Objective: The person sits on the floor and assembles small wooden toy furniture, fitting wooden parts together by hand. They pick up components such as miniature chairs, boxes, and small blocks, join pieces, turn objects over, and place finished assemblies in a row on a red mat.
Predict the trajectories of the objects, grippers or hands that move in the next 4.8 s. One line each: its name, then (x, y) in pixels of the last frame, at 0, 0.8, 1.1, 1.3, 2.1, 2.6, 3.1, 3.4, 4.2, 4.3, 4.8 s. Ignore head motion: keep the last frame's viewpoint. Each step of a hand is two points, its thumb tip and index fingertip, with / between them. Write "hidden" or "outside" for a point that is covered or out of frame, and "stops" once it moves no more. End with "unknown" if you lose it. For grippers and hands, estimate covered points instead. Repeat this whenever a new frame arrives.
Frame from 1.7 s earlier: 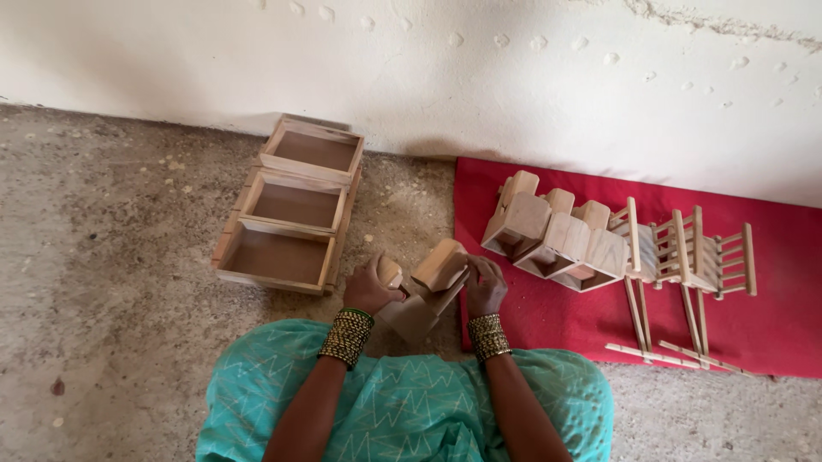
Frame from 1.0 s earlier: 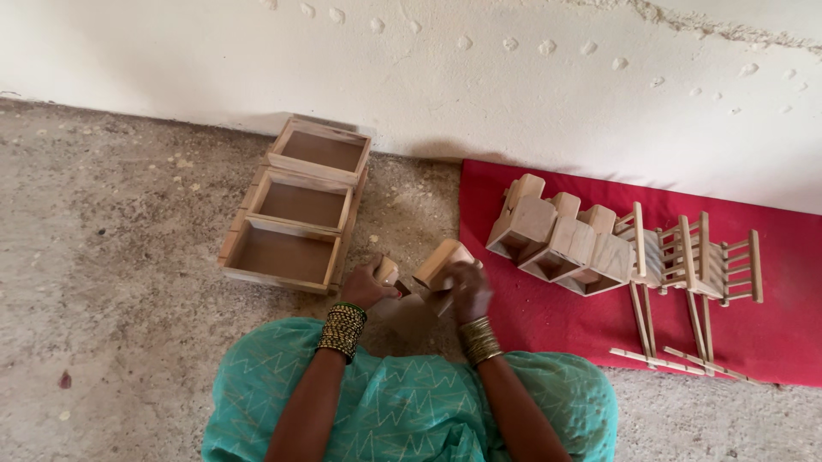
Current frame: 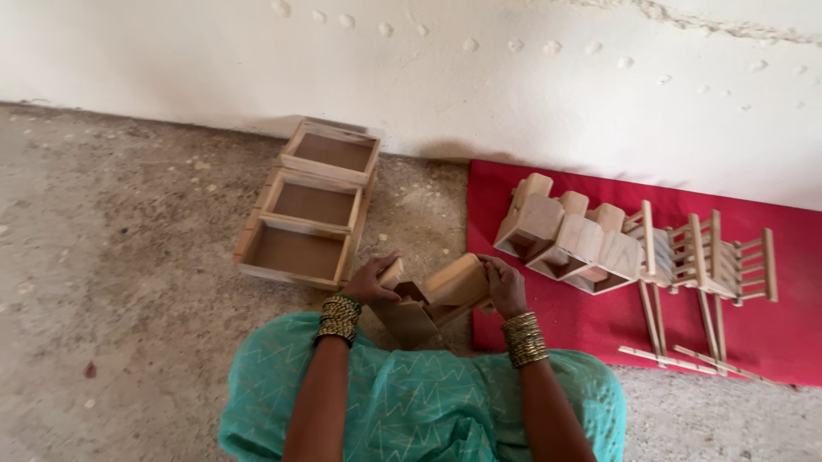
wooden toy truck: (429, 299) (431, 322) (431, 315) (438, 305) (435, 282) (486, 196) (498, 204) (491, 208) stops
shallow rectangular wooden tray: (295, 253) (295, 253) (295, 253) (295, 253) (295, 253) (295, 253) (295, 253) (295, 253) (296, 229) (337, 232) (427, 285)
left hand: (402, 302)/(405, 250) (399, 301)/(417, 257) (400, 296)/(409, 252) (403, 293)/(406, 249) (417, 298)/(399, 255) (483, 214)/(463, 179) (498, 213)/(483, 177) (382, 234)/(352, 202) (278, 213)/(284, 233) (286, 226)/(306, 247) (373, 278)/(394, 276)
right hand: (489, 262)/(480, 257) (464, 295)/(445, 306) (473, 279)/(464, 291) (488, 263)/(484, 275) (576, 266)/(563, 287) (603, 270)/(589, 286) (590, 261)/(575, 268) (568, 273)/(568, 264) (539, 268)/(528, 274) (528, 268)/(517, 268) (432, 288)/(433, 258)

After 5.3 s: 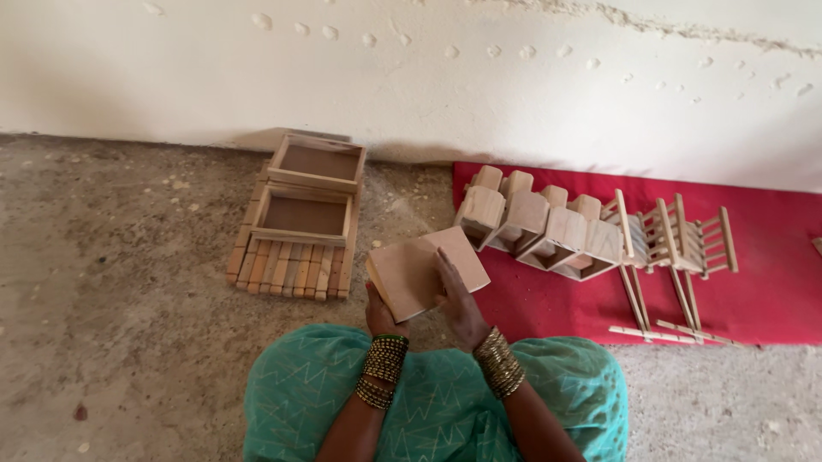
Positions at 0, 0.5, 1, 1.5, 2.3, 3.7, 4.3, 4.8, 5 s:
shallow rectangular wooden tray: (425, 272) (423, 269) (422, 268) (431, 268) (421, 262) (423, 298) (457, 295) stops
left hand: (365, 285)/(382, 274) (361, 283)/(381, 272) (361, 280)/(384, 269) (369, 272)/(395, 271) (361, 272)/(389, 271) (394, 280)/(398, 285) (453, 319)/(433, 295) (447, 312)/(427, 292) (448, 311)/(430, 288)
right hand: (437, 292)/(440, 252) (441, 287)/(424, 263) (442, 271)/(439, 258) (426, 261)/(419, 253) (446, 275)/(439, 267) (445, 307)/(443, 297) (484, 284)/(485, 276) (482, 284)/(478, 278) (468, 291)/(463, 284)

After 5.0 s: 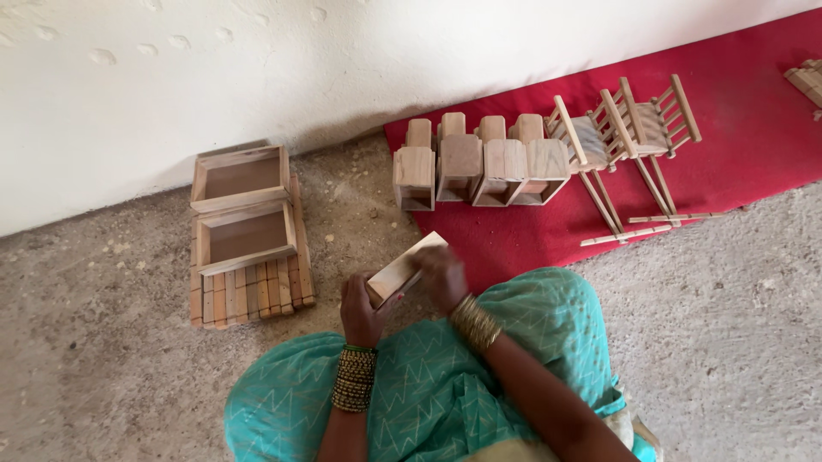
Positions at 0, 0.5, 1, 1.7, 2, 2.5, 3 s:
shallow rectangular wooden tray: (406, 271) (392, 274) (382, 297) (401, 273) stops
left hand: (400, 290)/(375, 274) (377, 298)/(357, 270) (402, 298)/(397, 272) (404, 289)/(379, 276) (401, 292)/(384, 263) (402, 291)/(379, 270) (390, 290)/(368, 274)
right hand: (419, 261)/(411, 257) (442, 245)/(438, 238) (429, 255)/(424, 248) (428, 252)/(420, 242) (422, 259)/(416, 250) (432, 253)/(425, 246) (393, 287)/(388, 277)

